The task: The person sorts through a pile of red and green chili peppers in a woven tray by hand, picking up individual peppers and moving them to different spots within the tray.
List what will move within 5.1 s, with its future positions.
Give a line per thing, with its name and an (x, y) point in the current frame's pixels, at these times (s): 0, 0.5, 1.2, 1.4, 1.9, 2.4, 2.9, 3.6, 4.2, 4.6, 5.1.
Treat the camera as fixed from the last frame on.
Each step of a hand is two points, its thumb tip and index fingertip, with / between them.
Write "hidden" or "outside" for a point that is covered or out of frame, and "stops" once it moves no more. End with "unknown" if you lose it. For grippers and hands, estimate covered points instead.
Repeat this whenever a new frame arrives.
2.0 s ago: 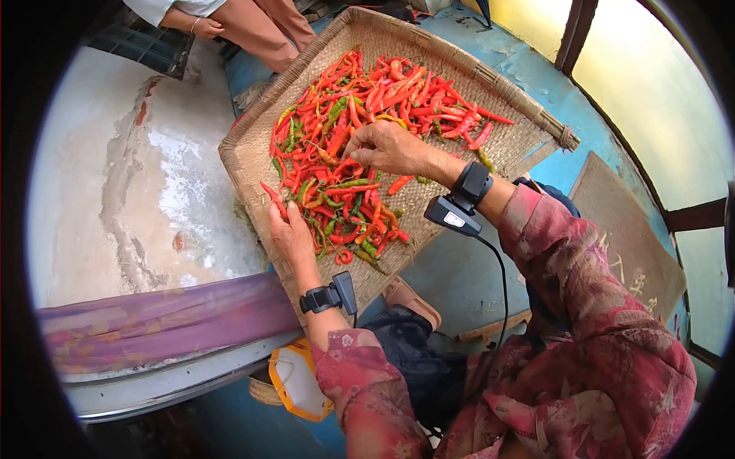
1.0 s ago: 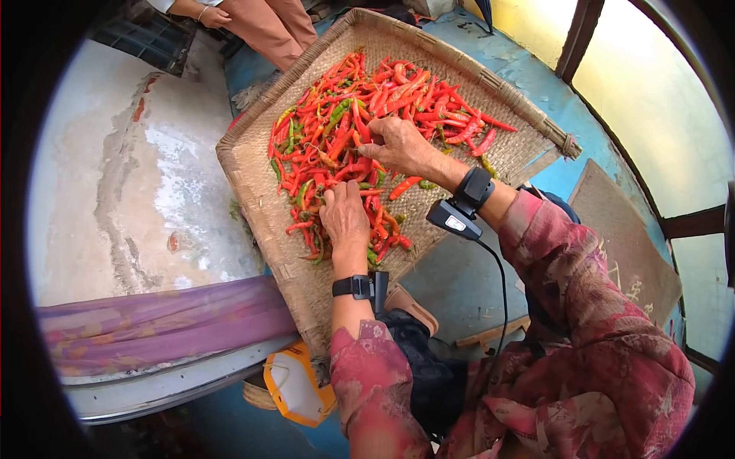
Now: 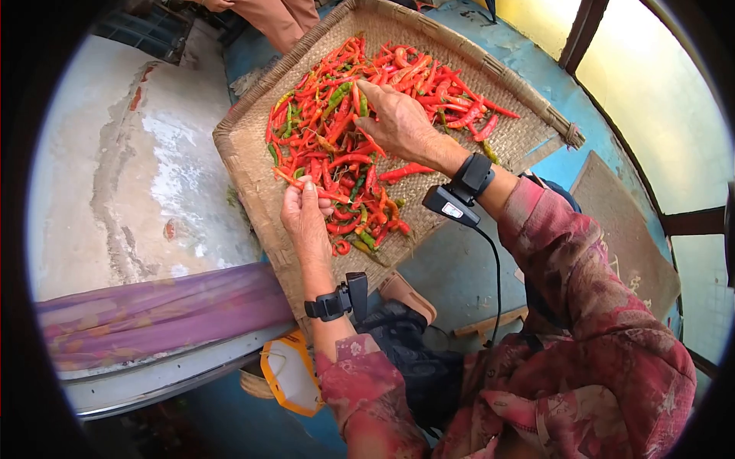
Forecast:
thin orange-red chili: (308, 187) (360, 97) hidden hidden hidden hidden hidden hidden hidden hidden hidden
bunch of red chilies: hidden hidden (290, 186) (288, 186) (305, 173) (302, 180) hidden hidden hidden hidden hidden
long crinkled red chili: hidden hidden hidden hidden (410, 194) (410, 194) (410, 194) (410, 194) (410, 194) (410, 194) (403, 173)
left hand: (308, 181)/(311, 177) (381, 219)/(392, 198) (284, 185)/(278, 183) (284, 190)/(277, 182) (304, 184)/(299, 174) (300, 180)/(293, 177) (308, 173)/(308, 176) (360, 162)/(368, 166) (365, 186)/(347, 181) (367, 179)/(354, 175) (392, 193)/(387, 188)
right hand: (359, 115)/(364, 90) (385, 131)/(391, 117) (368, 146)/(362, 135) (353, 173)/(344, 155) (353, 153)/(355, 146) (355, 129)/(345, 102) (338, 186)/(334, 174) (349, 158)/(348, 143) (374, 131)/(369, 112) (355, 174)/(364, 168) (376, 93)/(376, 101)

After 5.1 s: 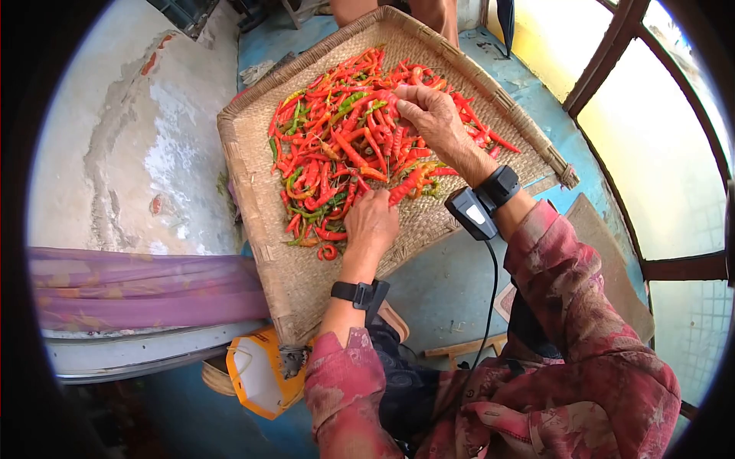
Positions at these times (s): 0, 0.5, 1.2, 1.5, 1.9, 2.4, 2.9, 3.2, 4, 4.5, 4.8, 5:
long crinkled red chili: (404, 188) (372, 171) (417, 115) (417, 115) (417, 115) hidden hidden hidden hidden hidden hidden hidden
large plump red chili: hidden hidden hidden hidden hidden hidden hidden hidden hidden (497, 70) (520, 70) (514, 73)
left hand: (389, 206)/(385, 200) (328, 175)/(312, 163) (348, 169)/(339, 165) (348, 164)/(348, 163) (329, 176)/(320, 170) (384, 161)/(368, 148) (379, 173)/(355, 153) (381, 189)/(374, 187) (363, 183)/(361, 172) (468, 119)/(464, 96) (428, 109)/(427, 91) (370, 124)/(363, 104)
right hand: (395, 105)/(392, 113) (392, 174)/(397, 167) (369, 185)/(363, 169) (360, 196)/(366, 179) (385, 153)/(389, 141) (375, 150)/(389, 155) (416, 110)/(416, 98) (401, 147)/(399, 141) (386, 118)/(396, 130) (493, 71)/(487, 76) (520, 73)/(513, 81) (513, 74)/(509, 83)

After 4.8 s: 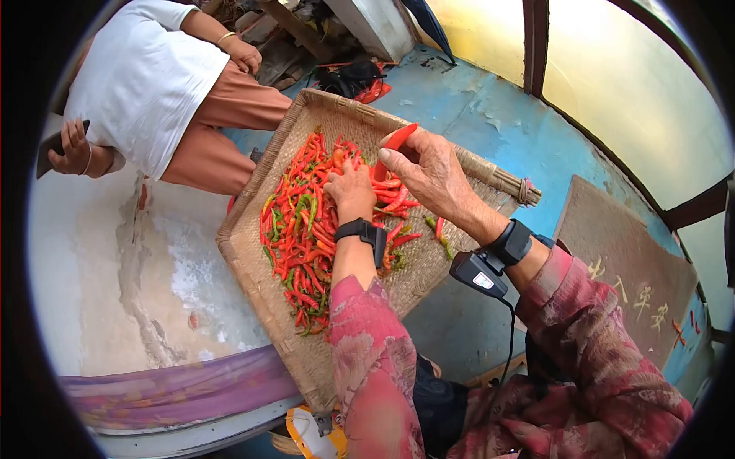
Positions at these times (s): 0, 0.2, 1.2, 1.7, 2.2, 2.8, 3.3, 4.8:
large plump red chili: (389, 146) (384, 152) (308, 280) (298, 286) (298, 272) hidden hidden hidden
long tapered red chili: hidden hidden hidden hidden hidden (316, 227) (334, 213) (292, 286)
left hand: (366, 187)/(360, 169) (321, 224)/(308, 210) (312, 283)/(301, 276) (282, 286)/(285, 289) (310, 270)/(313, 268) (325, 248)/(305, 240) (312, 291)/(305, 287) (300, 279)/(296, 280)
right hand: (386, 153)/(390, 159) (380, 159)/(387, 163) (304, 290)/(304, 276) (322, 210)/(333, 176) (320, 226)/(327, 220) (345, 240)/(352, 231) (362, 224)/(369, 214) (323, 284)/(312, 259)

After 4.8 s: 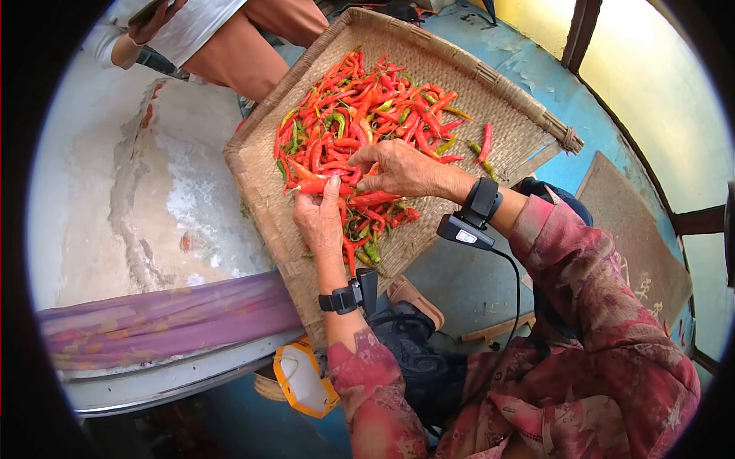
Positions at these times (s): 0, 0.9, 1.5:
left hand: (334, 177)/(327, 180) (347, 164)/(354, 165) (353, 190)/(347, 185)
right hand: (361, 185)/(352, 158) (373, 185)/(379, 168) (383, 150)/(397, 147)

